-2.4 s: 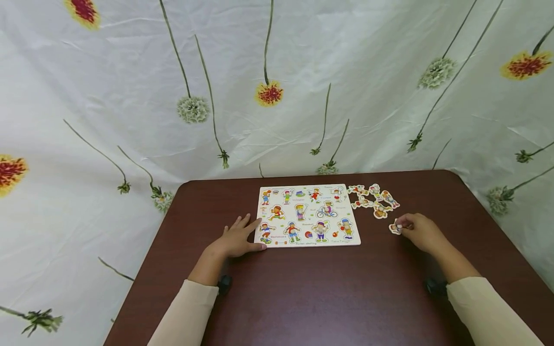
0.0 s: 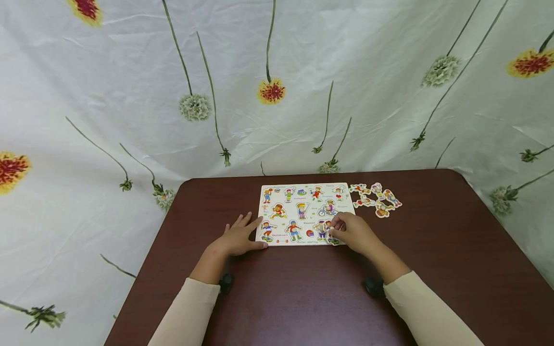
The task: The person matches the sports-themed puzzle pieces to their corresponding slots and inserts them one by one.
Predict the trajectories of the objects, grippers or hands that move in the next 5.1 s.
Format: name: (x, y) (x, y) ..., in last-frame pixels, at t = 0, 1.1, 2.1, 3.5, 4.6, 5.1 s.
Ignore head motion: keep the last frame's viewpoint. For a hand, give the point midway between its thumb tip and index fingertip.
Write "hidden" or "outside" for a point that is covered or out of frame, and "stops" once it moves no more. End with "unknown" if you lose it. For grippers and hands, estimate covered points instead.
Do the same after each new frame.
skateboarder puzzle piece: (332, 232) (273, 226) (267, 231) stops
right hand: (319, 230) (263, 224) (255, 229) (291, 199) (365, 198) (367, 208)

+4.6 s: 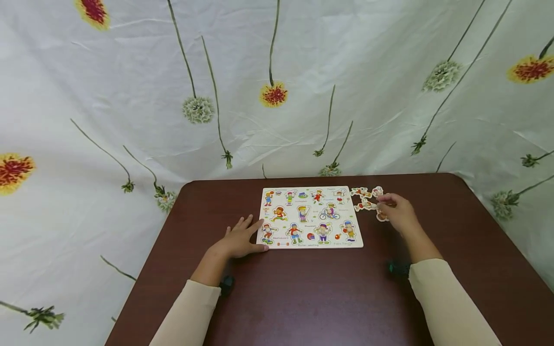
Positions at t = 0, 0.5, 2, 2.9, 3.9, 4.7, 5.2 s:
orange runner puzzle piece: (383, 213) (383, 212) (367, 209) (328, 208) (284, 209) (280, 213) (279, 213)
right hand: (366, 201) (368, 211) (357, 209) (316, 209) (274, 210) (268, 214) (268, 213)

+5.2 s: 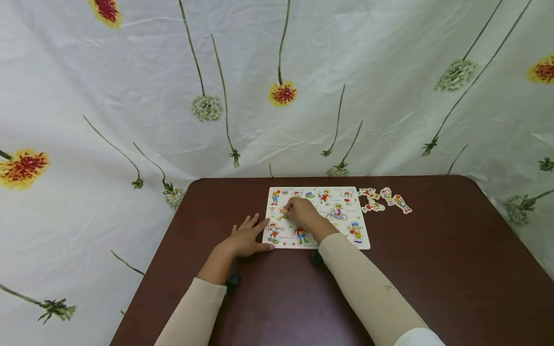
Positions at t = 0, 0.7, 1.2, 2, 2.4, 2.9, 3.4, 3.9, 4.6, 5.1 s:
red-shorts athlete puzzle piece: (374, 206) (374, 206) (374, 206) (374, 206) (371, 205) (371, 205) (359, 198) (349, 195) stops
right hand: (274, 212) (290, 194) (323, 186) (359, 199) (358, 205) (359, 204) (348, 198) (338, 193) (334, 196) (335, 197)

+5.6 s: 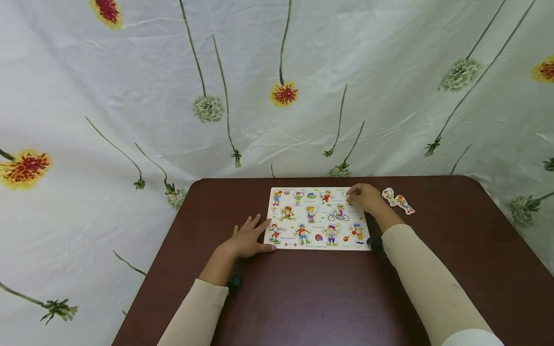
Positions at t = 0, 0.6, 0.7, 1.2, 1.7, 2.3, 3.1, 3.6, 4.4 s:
orange-haired child in blue puzzle piece: (404, 205) (404, 205) (404, 205) (404, 205) (404, 203) (405, 205) (374, 192) (336, 194) (288, 194)
right hand: (336, 195) (358, 188) (363, 188) (387, 195) (392, 204) (393, 205) (362, 192) (324, 194) (277, 196)

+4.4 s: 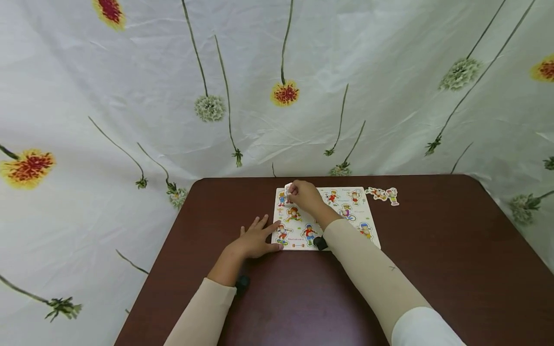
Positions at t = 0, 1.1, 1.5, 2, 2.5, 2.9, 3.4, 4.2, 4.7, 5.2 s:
red soccer player puzzle piece: (377, 193) (377, 193) (377, 193) (377, 193) (377, 193) (377, 193) (377, 193) (375, 193) (375, 191) (357, 188)
right hand: (278, 195) (271, 199) (271, 199) (271, 198) (276, 185) (298, 177) (330, 175) (366, 192) (366, 191) (348, 186)

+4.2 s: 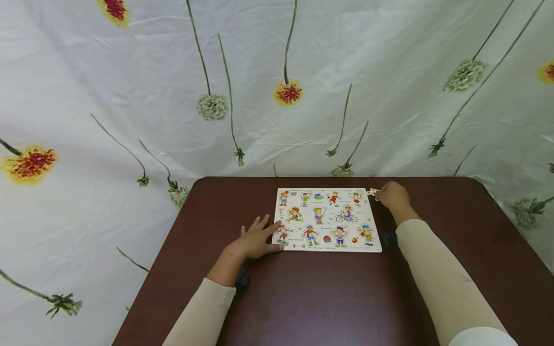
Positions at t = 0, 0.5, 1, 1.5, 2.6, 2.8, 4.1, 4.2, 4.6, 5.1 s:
red soccer player puzzle piece: (377, 194) (377, 192) (359, 189) (337, 191) (334, 197) stops
right hand: (368, 194) (368, 192) (350, 187) (330, 190) (322, 197) (321, 195) (370, 177) (374, 178) (384, 193) (383, 195)

